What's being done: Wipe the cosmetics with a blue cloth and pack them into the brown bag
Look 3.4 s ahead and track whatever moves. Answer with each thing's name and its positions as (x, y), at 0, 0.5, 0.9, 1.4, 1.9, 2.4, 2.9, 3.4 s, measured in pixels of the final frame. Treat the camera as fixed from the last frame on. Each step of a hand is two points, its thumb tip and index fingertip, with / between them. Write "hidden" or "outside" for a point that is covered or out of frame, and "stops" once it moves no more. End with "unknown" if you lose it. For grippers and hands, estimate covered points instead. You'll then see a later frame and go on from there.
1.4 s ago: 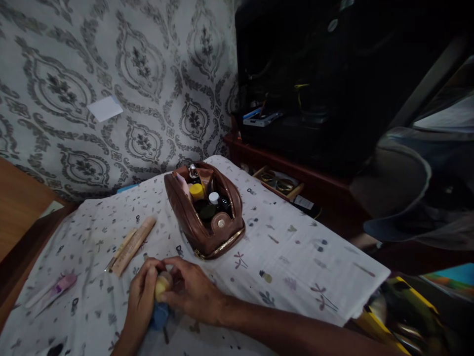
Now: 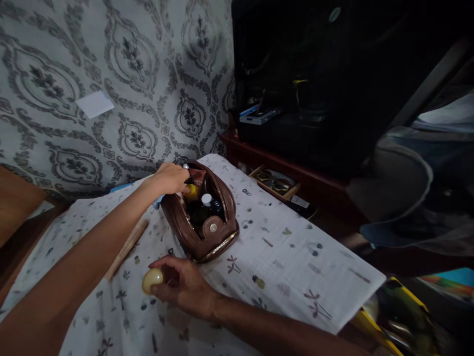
cream-capped cosmetic bottle: (154, 281) (152, 285) (152, 286) (148, 289) (189, 188) (188, 184) (194, 174) (181, 164)
yellow-capped amber bottle: (193, 192) (191, 191) (189, 187) (186, 185) (182, 180) (183, 181) (191, 191) (189, 195)
left hand: (189, 188)/(182, 185) (189, 193)/(183, 186) (187, 190)/(182, 184) (180, 184)/(178, 177) (179, 183)/(179, 178) (176, 185)/(179, 178) (188, 194)/(185, 181) (176, 178)/(173, 180)
right hand: (147, 292)/(147, 272) (144, 298)/(143, 278) (143, 299)/(143, 279) (138, 319)/(140, 282) (187, 196)/(188, 186) (188, 185)/(189, 182) (193, 177)/(194, 170) (181, 169)/(178, 159)

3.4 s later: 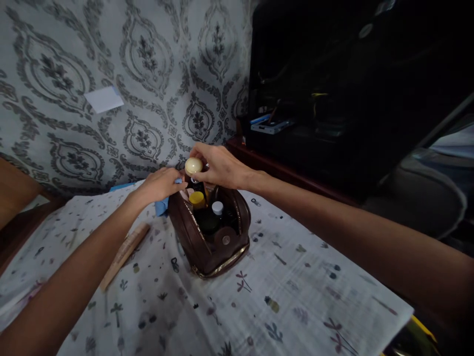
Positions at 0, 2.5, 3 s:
blue cloth: (161, 205) (160, 207) (185, 205)
left hand: (185, 182)/(181, 184) (179, 182)/(179, 185) (190, 200)/(192, 201)
right hand: (195, 174)/(191, 162) (189, 181)/(188, 180) (195, 201)/(194, 197)

